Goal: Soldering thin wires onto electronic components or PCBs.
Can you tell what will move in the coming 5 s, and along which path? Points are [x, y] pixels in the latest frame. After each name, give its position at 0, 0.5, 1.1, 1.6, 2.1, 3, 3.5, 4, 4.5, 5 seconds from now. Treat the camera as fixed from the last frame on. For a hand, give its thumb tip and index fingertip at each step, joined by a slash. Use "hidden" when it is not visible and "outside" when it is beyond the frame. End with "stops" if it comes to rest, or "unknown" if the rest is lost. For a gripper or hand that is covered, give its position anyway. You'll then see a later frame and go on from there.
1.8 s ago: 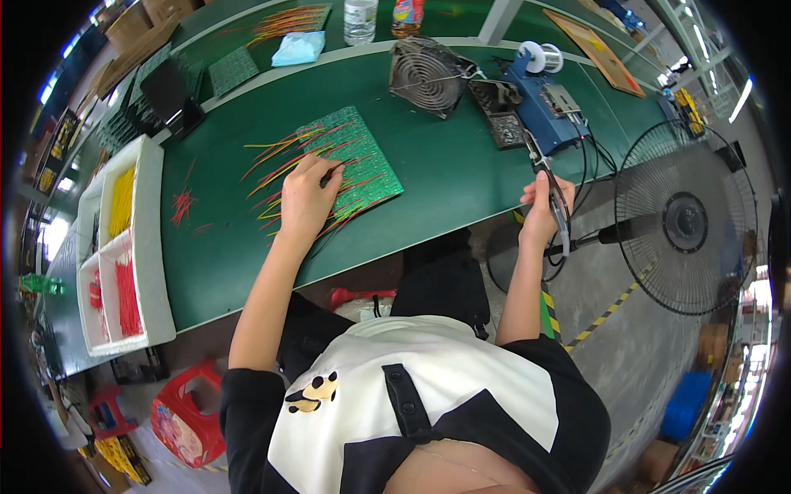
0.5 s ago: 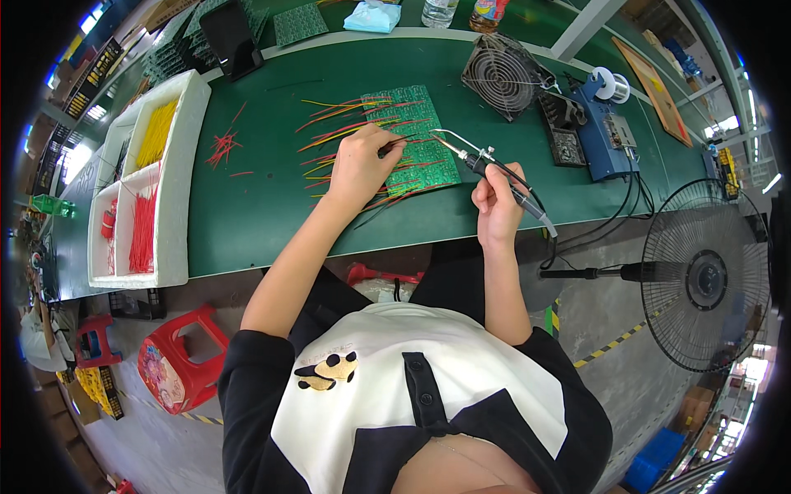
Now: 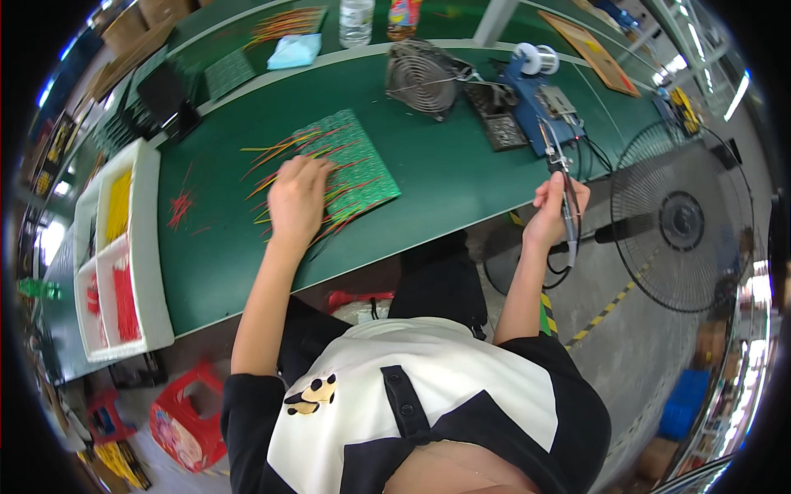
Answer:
soldering iron with solder feeder: [561, 183] [519, 189] [471, 164] [475, 165] [474, 164] [435, 206] [445, 203] [469, 172] [479, 169] [482, 169]
left hand: [328, 168]/[326, 165] [298, 186]/[301, 190] [340, 199]/[343, 195] [334, 193]/[338, 180] [342, 195]/[342, 188] unknown
right hand: [556, 173]/[558, 181] [511, 182]/[519, 183] [461, 157]/[466, 162] [461, 159]/[467, 162] [462, 158]/[466, 163] [427, 202]/[436, 206] [438, 196]/[445, 203] [456, 165]/[463, 168] [475, 161]/[473, 166] [477, 161]/[476, 166]

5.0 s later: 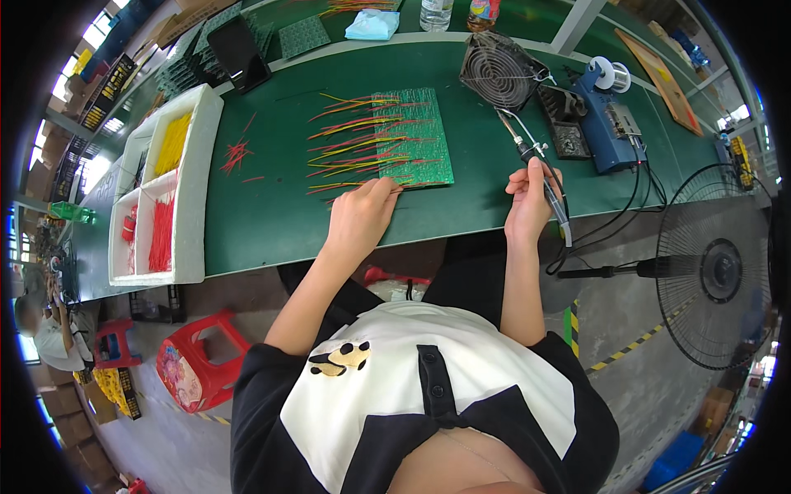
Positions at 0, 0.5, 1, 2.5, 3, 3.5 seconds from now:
soldering iron with solder feeder: [540, 168] [536, 166] [512, 191] [503, 197] [538, 173] [535, 177]
left hand: [397, 192]/[389, 190] [397, 170]/[390, 164] [404, 168]/[398, 165] [402, 168]/[400, 165] [411, 174]/[402, 166] [403, 200]/[399, 187]
right hand: [536, 160]/[534, 165] [526, 159]/[529, 165] [505, 186]/[510, 189] [495, 190]/[501, 196] [533, 165]/[535, 170] [529, 169]/[534, 175]

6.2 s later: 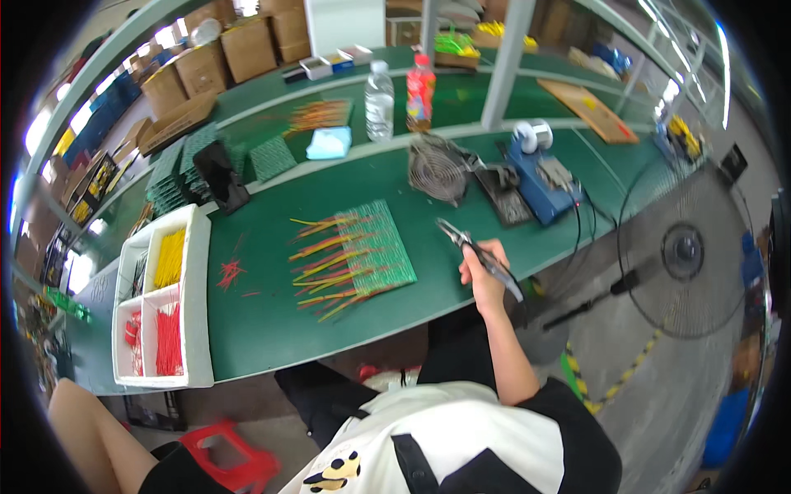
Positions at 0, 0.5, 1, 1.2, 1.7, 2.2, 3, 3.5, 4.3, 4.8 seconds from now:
soldering iron with solder feeder: [480, 256] [477, 259] [475, 256] [493, 258] [484, 244] [490, 239] [493, 241] [488, 240] [490, 248] [496, 253]
small bunch of yellow wires: hidden hidden hidden hidden hidden hidden hidden [170, 245] [174, 249] [138, 215]
right hand: [468, 248]/[475, 251] [461, 251]/[468, 253] [468, 249]/[476, 252] [474, 247]/[479, 250] [477, 241]/[483, 245] [487, 235]/[491, 241] [488, 236]/[491, 242] [484, 237]/[488, 241] stops

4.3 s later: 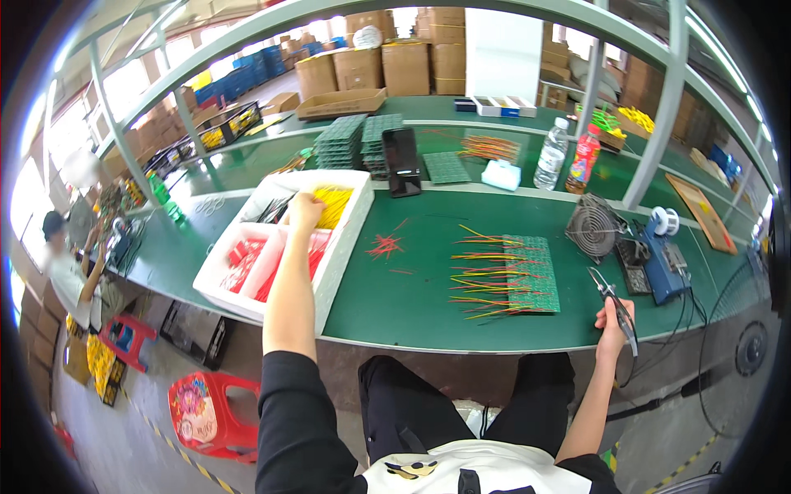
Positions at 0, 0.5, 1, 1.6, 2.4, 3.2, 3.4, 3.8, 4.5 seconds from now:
soldering iron with solder feeder: [617, 308] [620, 313] [618, 309] [617, 303] [587, 284] [585, 287] [586, 287] [584, 287] hidden
small bunch of yellow wires: [320, 204] [312, 151] [508, 219] [506, 245] [507, 261] stops
left hand: [323, 206]/[320, 205] [311, 156]/[308, 160] [508, 224]/[500, 223] [507, 249]/[505, 246] [504, 264]/[509, 257] stops
right hand: [611, 297]/[612, 304] [613, 298]/[614, 302] [614, 296]/[614, 301] [611, 291]/[612, 295] [579, 276]/[582, 281] stops

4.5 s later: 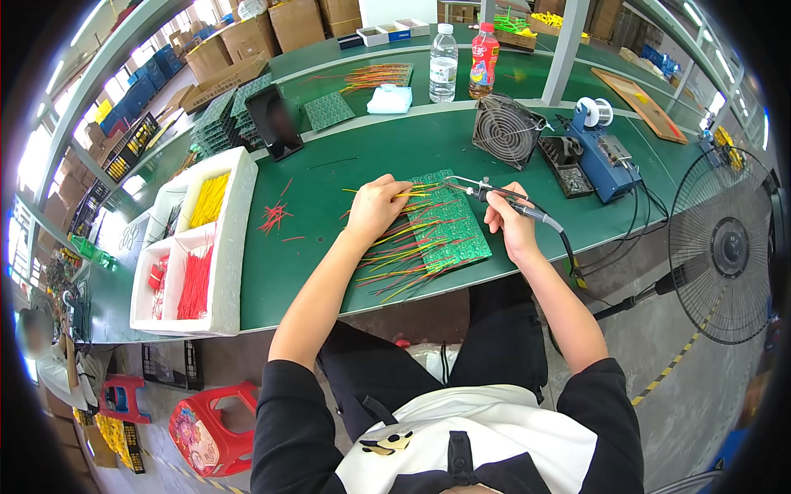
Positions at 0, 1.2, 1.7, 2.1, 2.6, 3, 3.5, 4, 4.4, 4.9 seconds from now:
soldering iron with solder feeder: hidden hidden hidden [508, 199] [539, 195] [557, 200] [553, 203] [547, 201] [535, 202] [517, 214]
small bunch of yellow wires: [407, 194] [406, 193] [406, 194] [406, 193] [395, 179] [383, 166] [402, 189] [417, 198] stops
left hand: [404, 195]/[409, 185] [405, 195]/[410, 185] [406, 194]/[412, 184] [406, 195]/[410, 185] [403, 184]/[405, 169] [391, 164]/[389, 167] [416, 194]/[414, 193] [423, 200]/[419, 195] stops

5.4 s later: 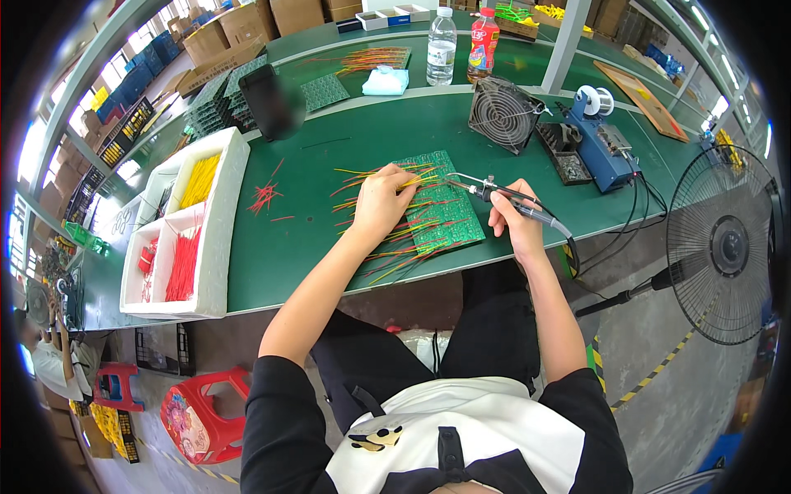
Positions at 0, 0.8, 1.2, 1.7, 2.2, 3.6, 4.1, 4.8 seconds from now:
soldering iron with solder feeder: [509, 199] [530, 193] [539, 190] [537, 200] [537, 199] [509, 210] stops
green circuit board panel with wires: [440, 201] [440, 201] [440, 201] [434, 190] stops
small bunch of yellow wires: [413, 183] [411, 184] [414, 184] [435, 237] [420, 187] [417, 176] stops
left hand: [415, 185]/[415, 179] [416, 186]/[415, 180] [404, 188]/[418, 176] [442, 246]/[441, 226] [419, 193]/[415, 185] [419, 186]/[417, 180] stops
right hand: [494, 193]/[501, 200] [521, 183]/[524, 189] [530, 181]/[532, 188] [526, 186]/[532, 190] [527, 187]/[531, 190] [495, 202]/[501, 209] stops

